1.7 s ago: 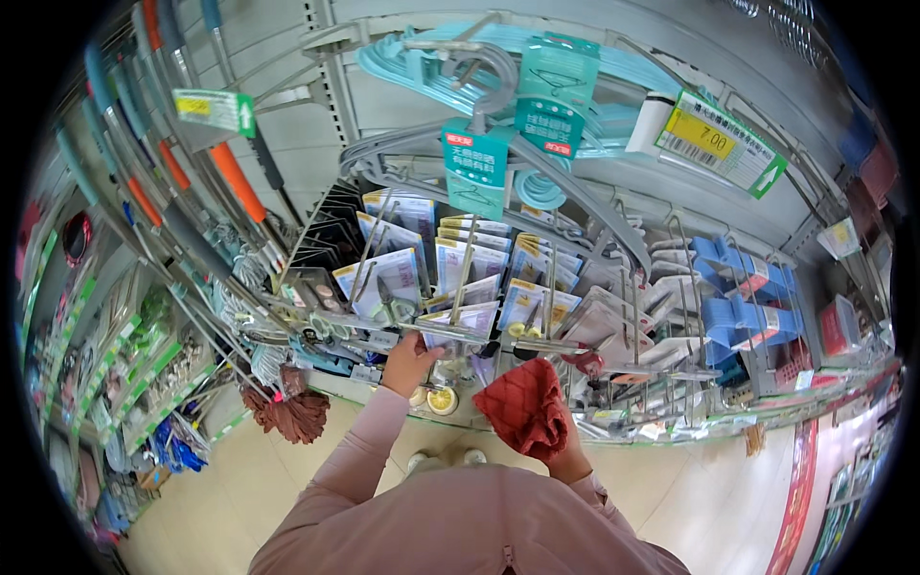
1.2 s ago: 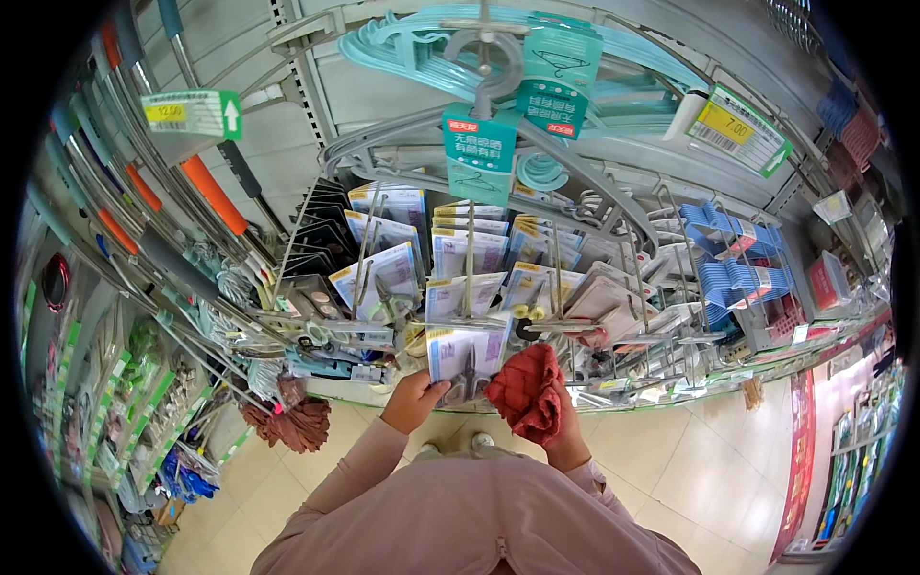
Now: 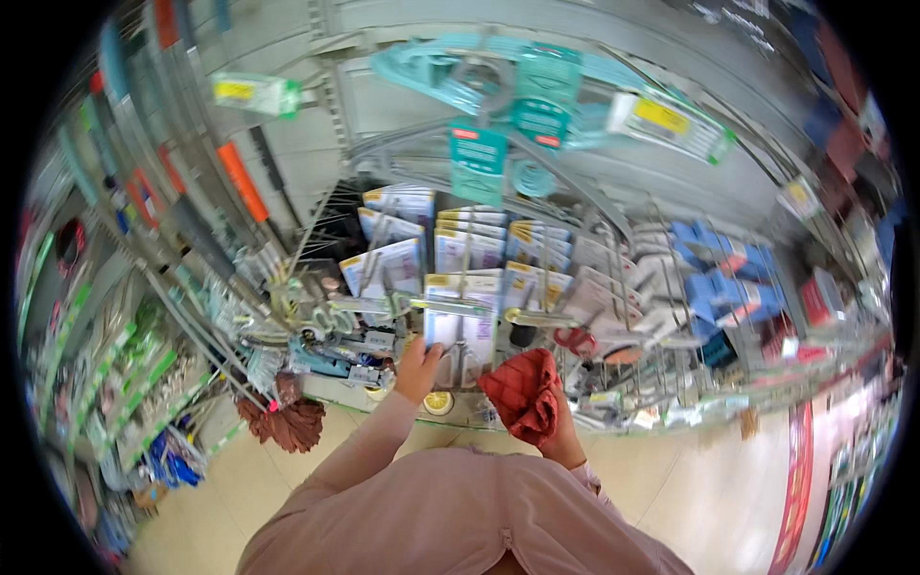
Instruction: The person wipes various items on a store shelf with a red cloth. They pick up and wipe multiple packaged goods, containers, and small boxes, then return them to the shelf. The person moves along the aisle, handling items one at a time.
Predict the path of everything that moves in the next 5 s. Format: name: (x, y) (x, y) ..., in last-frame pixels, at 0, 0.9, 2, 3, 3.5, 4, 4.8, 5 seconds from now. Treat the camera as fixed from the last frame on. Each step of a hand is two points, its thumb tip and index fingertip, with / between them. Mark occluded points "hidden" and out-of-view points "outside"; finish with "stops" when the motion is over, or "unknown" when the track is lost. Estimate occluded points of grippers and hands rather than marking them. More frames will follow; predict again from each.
red cloth: (522, 394) (449, 426) (222, 486) (140, 417) (146, 406) (143, 382) (103, 355) (97, 370)
carded pack of scissors: (460, 341) (460, 315) hidden hidden hidden hidden hidden hidden
cream hot water bottle in clear wrap: hidden hidden (103, 330) (103, 330) (103, 330) (103, 336) (109, 380) (99, 366)
left hand: (439, 347)/(431, 349) (401, 491)/(399, 493) (334, 559)/(340, 557) (186, 504)/(190, 503) (104, 348)/(102, 344) (98, 340)/(99, 337) (112, 397)/(111, 374) (103, 390)/(105, 371)
right hand: (557, 380)/(535, 364) (466, 406)/(455, 409) (214, 471)/(220, 481) (142, 418)/(141, 407) (151, 393)/(149, 398) (143, 368)/(146, 370) (104, 365)/(102, 352) (103, 393)/(98, 381)

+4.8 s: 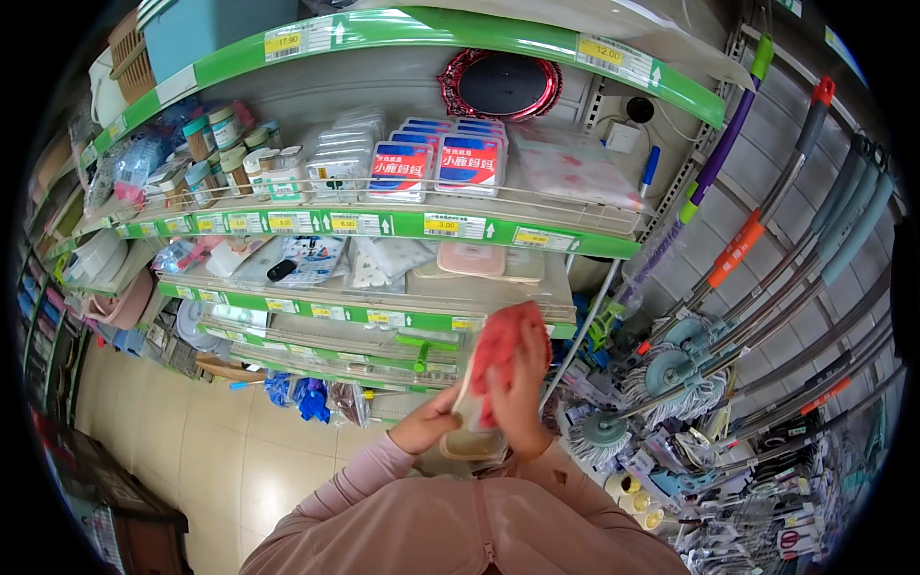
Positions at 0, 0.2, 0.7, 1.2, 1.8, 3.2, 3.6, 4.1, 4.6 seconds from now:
red cloth: (506, 352) (467, 367) (482, 381) (485, 376) (510, 371) (507, 375) (503, 384) (472, 433) (509, 391)
cream hot water bottle in clear wrap: (476, 395) (476, 362) (508, 349) (499, 347) (480, 375) (490, 378) (486, 364) (485, 368) (486, 418)
left hand: (459, 426)/(474, 378) (461, 414)/(473, 372) (485, 402)/(495, 377) (481, 406)/(497, 370) (462, 408)/(466, 375) (462, 411)/(471, 385) (454, 391)/(467, 365) (448, 389)/(461, 374) (474, 420)/(491, 407)
right hand: (491, 369)/(503, 344) (455, 419)/(455, 389) (472, 420)/(477, 392) (475, 420)/(475, 391) (494, 399)/(514, 380) (492, 403)/(499, 386) (483, 422)/(488, 392) (460, 460)/(458, 440) (497, 417)/(509, 389)

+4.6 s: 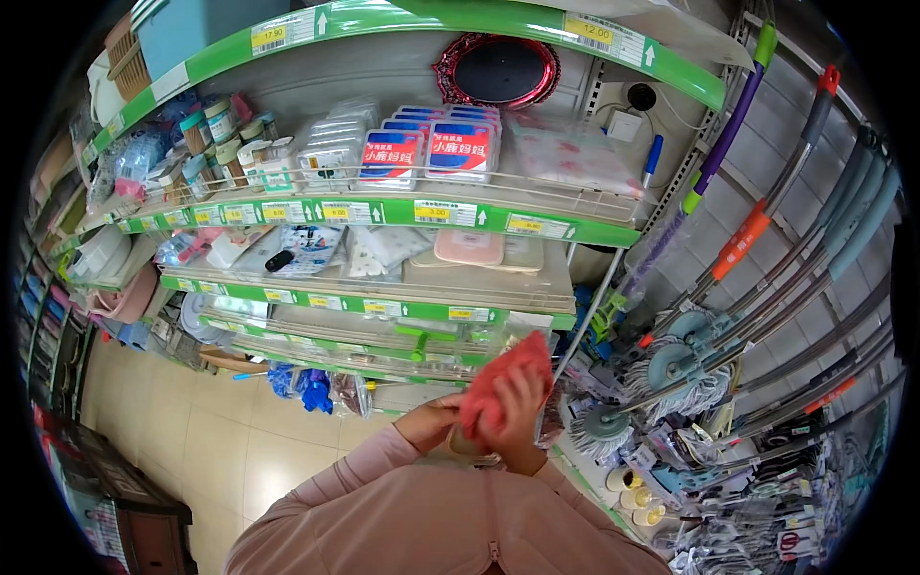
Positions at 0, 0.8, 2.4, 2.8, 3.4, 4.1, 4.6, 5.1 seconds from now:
red cloth: (505, 382) (471, 383) (522, 417) (531, 414) (544, 407) (526, 412) (582, 387) (571, 405)
cream hot water bottle in clear wrap: (479, 410) (447, 328) (520, 256) stops
pink hot water bottle in clear wrap: (469, 247) (469, 247) hidden (441, 245) (492, 360) (527, 385) (528, 390) (531, 415)
left hand: (469, 412)/(487, 399) (416, 340)/(432, 332) unknown
right hand: (493, 409)/(504, 381) (468, 403)/(483, 372) (534, 417)/(542, 401) unknown

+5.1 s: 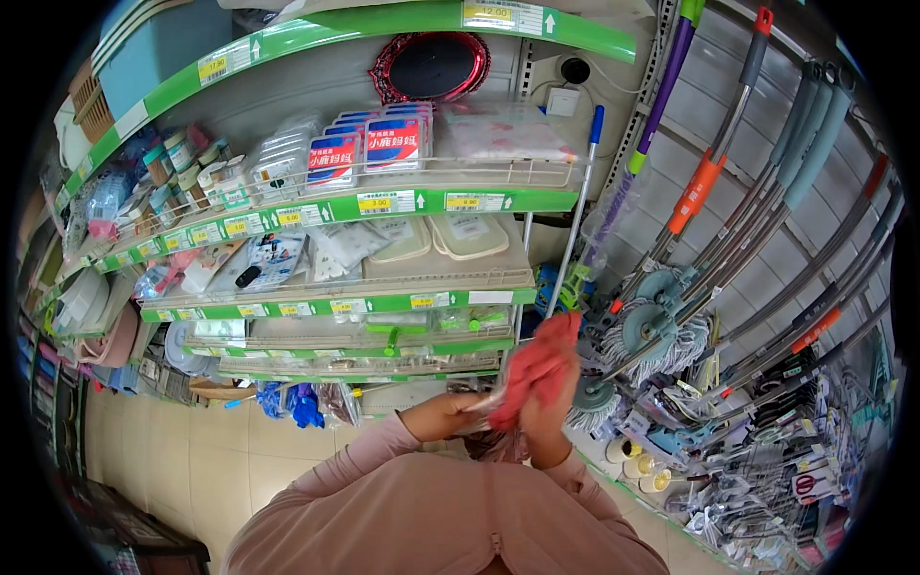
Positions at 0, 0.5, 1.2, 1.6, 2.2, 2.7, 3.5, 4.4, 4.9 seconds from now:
red cloth: (536, 369) (519, 367) (472, 398) (477, 398) (484, 391) (483, 397) (505, 395) (545, 406) (530, 406)
pink hot water bottle in clear wrap: (503, 388) (477, 353) (502, 356) (500, 356) (492, 353) (489, 349) (453, 351) (431, 231) (431, 231)
left hand: (480, 419)/(496, 410) (457, 377)/(476, 361) (486, 397)/(501, 381) (481, 404)/(495, 385) (472, 401)/(483, 388) (461, 387)/(478, 375) (421, 357)/(450, 354) (333, 233)/(321, 226) (328, 213)/(328, 207)
right hand: (521, 380)/(537, 353) (503, 388)/(526, 354) (458, 428)/(466, 392) (469, 421)/(484, 391) (472, 402)/(502, 370) (474, 414)/(473, 385) (506, 399)/(518, 372) (548, 405)/(566, 385) (534, 408)/(550, 389)

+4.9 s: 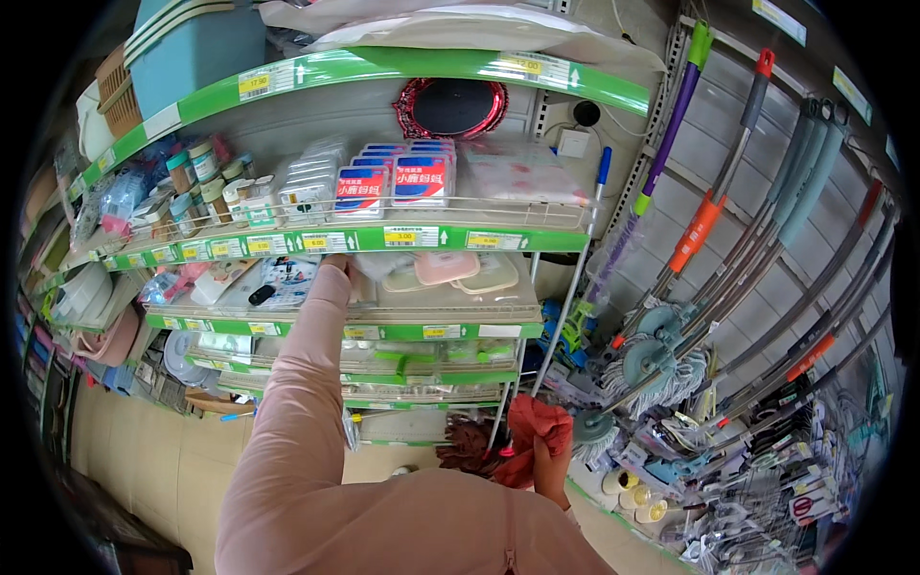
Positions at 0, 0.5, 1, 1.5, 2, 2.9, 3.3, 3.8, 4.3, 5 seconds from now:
red cloth: (535, 436) (550, 438) (523, 429) (484, 431) (543, 392) (548, 362) (548, 371) (526, 391) (487, 429) (495, 443)
Roliya packet with heart-print item: (377, 266) (446, 338) (493, 357) (474, 333) (511, 380) (525, 386) (517, 402) (514, 369) (470, 323) (484, 377)
left hand: (344, 239)/(345, 234) (419, 359)/(426, 349) (448, 400)/(453, 375) (476, 389)/(476, 373) (488, 413)/(495, 408) (499, 421)/(509, 405) (495, 422)/(502, 407) (481, 396)/(493, 386) (444, 358)/(460, 347) (455, 384)/(464, 377)
right hand: (539, 437)/(554, 420) (552, 438)/(564, 419) (510, 422)/(522, 399) (482, 435)/(484, 410) (548, 386)/(580, 364) (535, 386)/(554, 354) (549, 381)/(564, 353) (521, 398)/(537, 365) (490, 449)/(488, 424) (480, 439)/(479, 419)

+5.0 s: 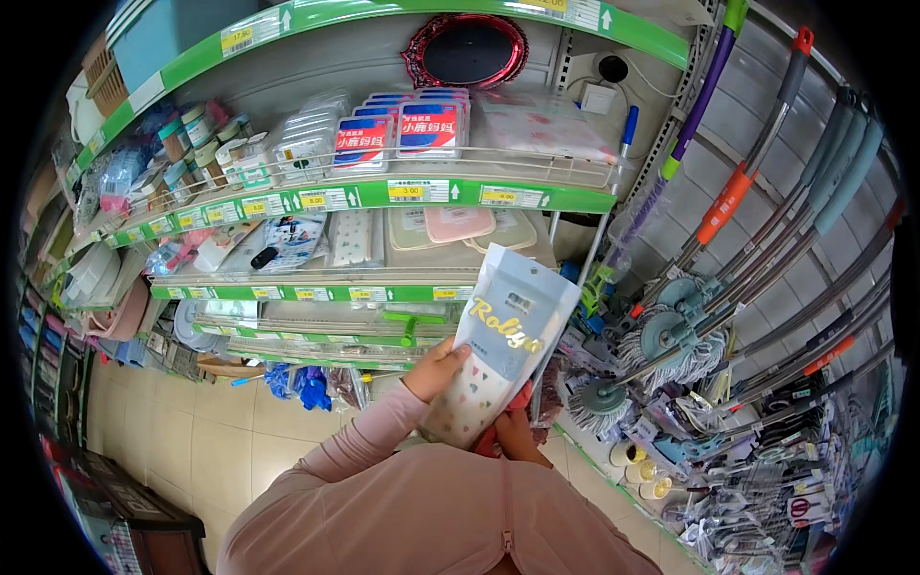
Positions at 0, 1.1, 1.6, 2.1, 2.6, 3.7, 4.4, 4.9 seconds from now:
red cloth: (506, 414) (507, 392) (498, 377) (513, 396) (519, 368) (334, 503) (344, 533) (378, 491)
Roliya packet with heart-print item: (497, 345) (417, 239) stops
Roliya packet with tree-print item: (354, 239) (354, 239) (364, 243) (333, 222) (356, 333) (276, 489) (308, 509) (317, 547)
left hand: (466, 350)/(477, 343) (387, 220)/(376, 197) (381, 239)/(363, 214) (344, 197)/(356, 194) (404, 364)/(406, 340) (348, 509)/(350, 495) (357, 548)/(362, 533) (348, 555)/(358, 537)
right hand: (491, 409)/(490, 387) (516, 389)/(505, 377) (508, 375)/(498, 368) (518, 392)/(509, 385) (522, 354)/(539, 328) (333, 525)/(325, 501) (352, 545)/(339, 526) (380, 496)/(390, 471)

